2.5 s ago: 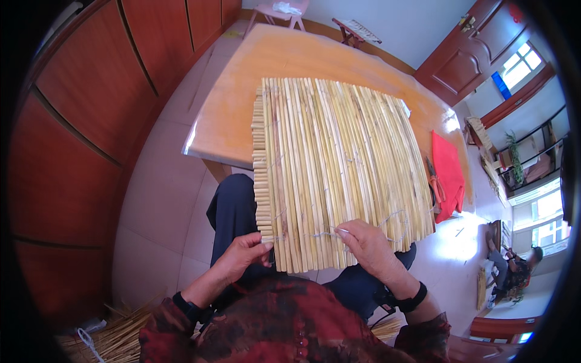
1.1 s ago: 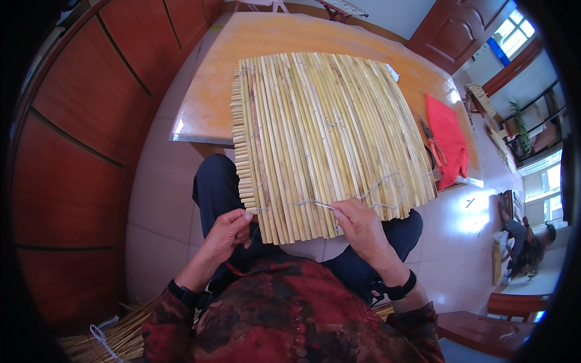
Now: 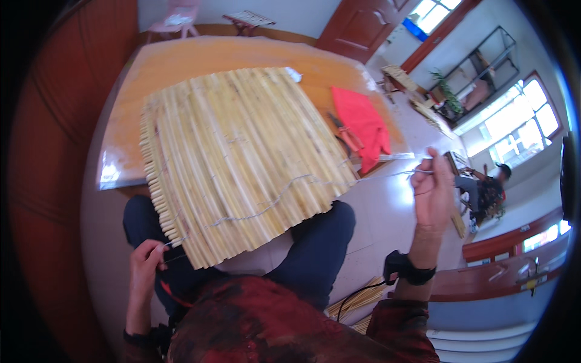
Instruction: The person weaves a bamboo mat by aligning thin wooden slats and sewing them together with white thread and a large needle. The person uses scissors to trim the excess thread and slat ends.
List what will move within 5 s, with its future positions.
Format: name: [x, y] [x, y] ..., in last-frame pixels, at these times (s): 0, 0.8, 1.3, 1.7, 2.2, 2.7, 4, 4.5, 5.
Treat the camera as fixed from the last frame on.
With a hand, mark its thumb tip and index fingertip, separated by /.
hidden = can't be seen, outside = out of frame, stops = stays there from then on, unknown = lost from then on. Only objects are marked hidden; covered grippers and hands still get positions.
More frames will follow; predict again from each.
bamboo slat mat: [238, 159] [238, 159] [238, 159] [238, 159] [238, 159] [238, 159] [238, 159] [238, 159] [236, 144]
large metal needle: [425, 172] [386, 170] [416, 181] [437, 189] [460, 198] hidden hidden hidden hidden
white thread: [272, 201] [273, 200] [265, 218] [277, 218] [265, 240] [238, 226] [216, 227] [157, 273] [153, 260]
left hand: [160, 246]/[165, 250] [148, 239]/[149, 241] [156, 238]/[155, 240] [154, 245]/[153, 247] [110, 240]/[110, 244] [193, 281]/[196, 274] [147, 256]/[164, 251] [179, 282]/[186, 272] [168, 259]/[171, 249]
right hand: [441, 158]/[429, 149] [403, 156]/[389, 148] [522, 179]/[523, 168] [519, 188]/[517, 177] [485, 185]/[479, 168] [502, 154]/[497, 138] [240, 203]/[230, 196] [207, 225]/[195, 219] [194, 214]/[189, 211]

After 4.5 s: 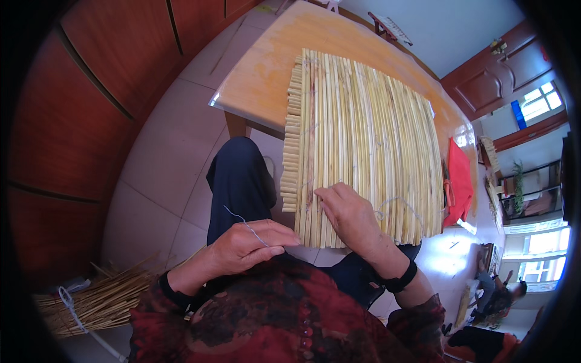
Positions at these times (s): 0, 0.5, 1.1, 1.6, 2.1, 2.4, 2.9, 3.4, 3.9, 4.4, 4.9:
bamboo slat mat: [365, 150] [367, 144] [369, 150] [401, 123] [425, 63] [394, 49] [343, 129] [341, 152] [345, 148] [347, 144] [348, 142]
white thread: [250, 228] [248, 211] [268, 164] [358, 124] [336, 13] [214, 20] [258, 130] [248, 177] [238, 171] [257, 167] [255, 167]
left hand: [280, 250]/[295, 244] [276, 221]/[285, 212] [289, 179]/[304, 172] [370, 166]/[412, 136] [421, 58]/[421, 15] outside [245, 144]/[254, 130] [228, 177]/[244, 176] [211, 175]/[220, 179] [214, 154]/[227, 151] [217, 148]/[233, 144]
right hand: [328, 207]/[321, 195] [317, 189]/[314, 183] [340, 231]/[333, 208] [460, 188]/[453, 161] [502, 115]/[552, 100] [406, 93]/[439, 47] [311, 143]/[310, 115] [283, 167]/[281, 161] [254, 164]/[258, 160] [258, 162]/[263, 162] [261, 161]/[267, 160]

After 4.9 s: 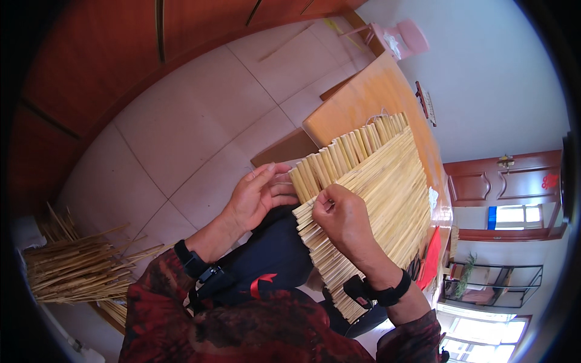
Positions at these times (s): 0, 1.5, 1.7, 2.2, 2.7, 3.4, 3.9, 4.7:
left hand: [271, 164]/[288, 168] [276, 177]/[289, 181] [276, 177]/[289, 182] [273, 186]/[284, 191] [270, 203]/[275, 210] [229, 230]/[216, 228] [300, 208]/[300, 203] [286, 199]/[292, 190]
right hand: [317, 204]/[323, 204] [322, 206]/[327, 206] [304, 209]/[317, 204] [316, 209]/[322, 210] [319, 211]/[326, 211] [330, 200]/[329, 195] [327, 216]/[328, 207] [322, 214]/[322, 205]

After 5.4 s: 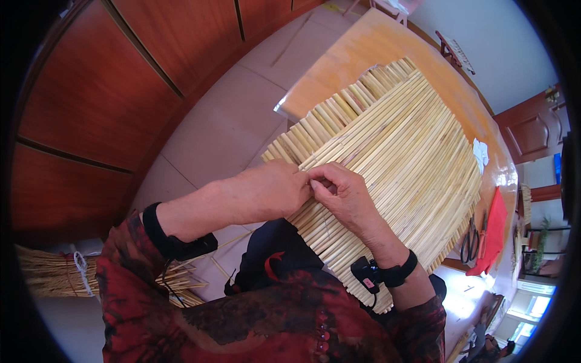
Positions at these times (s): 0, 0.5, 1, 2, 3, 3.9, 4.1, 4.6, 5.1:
bamboo slat mat: [386, 177] [387, 174] [384, 173] [375, 173] [380, 186] [372, 194] [432, 198] [544, 246] [554, 235]
white thread: [307, 180] [307, 181] [288, 181] [296, 187] [334, 173] [363, 189] [424, 192] [544, 177] [522, 214]
left hand: [289, 197]/[292, 191] [286, 199]/[290, 190] [269, 194]/[272, 183] [295, 197]/[300, 199] [269, 186]/[269, 177] [277, 191]/[315, 184] [360, 222]/[401, 190] [400, 185]/[414, 176] [431, 195]/[441, 156]
right hand: [315, 185]/[311, 177] [315, 189]/[310, 179] [313, 182]/[312, 173] [316, 172]/[320, 171] [496, 134]/[494, 122] [322, 287]/[355, 223] [391, 289]/[443, 229] unknown

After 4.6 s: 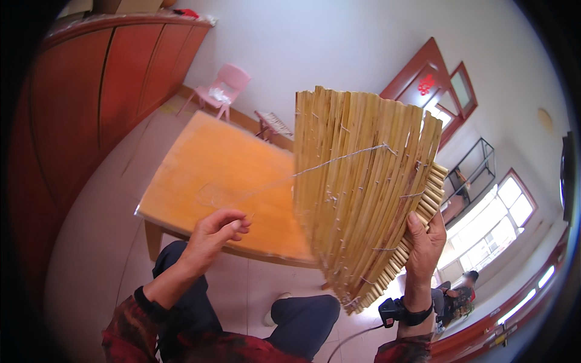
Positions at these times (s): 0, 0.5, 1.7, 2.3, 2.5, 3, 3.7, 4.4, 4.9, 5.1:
bamboo slat mat: [361, 186] [358, 172] [337, 165] [217, 219] [197, 232] [191, 229] [160, 230] [154, 234] stops
large metal needle: hidden hidden hidden hidden hidden [158, 280] [106, 285] stops
white thread: [340, 159] [338, 190] [296, 190] [215, 212] [185, 208] [237, 234] [204, 221] [197, 224] [201, 223] [204, 221]
left hand: [239, 225]/[247, 217] [266, 225]/[261, 196] [179, 227]/[176, 229] [112, 221]/[102, 228] [86, 191]/[84, 207] [183, 263]/[194, 260] [194, 266]/[201, 238] unknown
right hand: [415, 213]/[415, 195] [417, 230]/[423, 208] [361, 223]/[361, 206] [265, 245]/[263, 233] [253, 259]/[248, 248] [262, 275]/[262, 277] [239, 230]/[240, 230] stops

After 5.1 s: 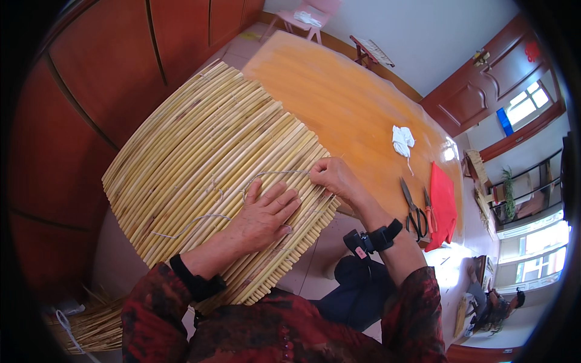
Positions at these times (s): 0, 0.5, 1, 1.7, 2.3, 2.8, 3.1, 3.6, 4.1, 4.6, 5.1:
white thread: [272, 172] [276, 171] [276, 173] [276, 171] [294, 171] [263, 189] [261, 186] [309, 167] [316, 173] [316, 176] [299, 166]
left hand: [287, 229]/[297, 202] [285, 230]/[296, 202] [289, 230]/[298, 203] [290, 229]/[299, 201] [299, 213]/[303, 193] [312, 183]/[309, 185] [313, 184]/[309, 189] [313, 164]/[315, 172] [306, 175]/[311, 170] [313, 181]/[310, 184] [303, 163]/[304, 172]
right hand: [312, 177]/[316, 183] [311, 183]/[315, 184] [312, 180]/[313, 186] [308, 175]/[309, 179] [326, 168]/[322, 163] [330, 169]/[324, 164] [326, 168]/[320, 165] [312, 186]/[313, 182] [334, 155]/[330, 163] [337, 143]/[328, 148] [308, 183]/[311, 182]

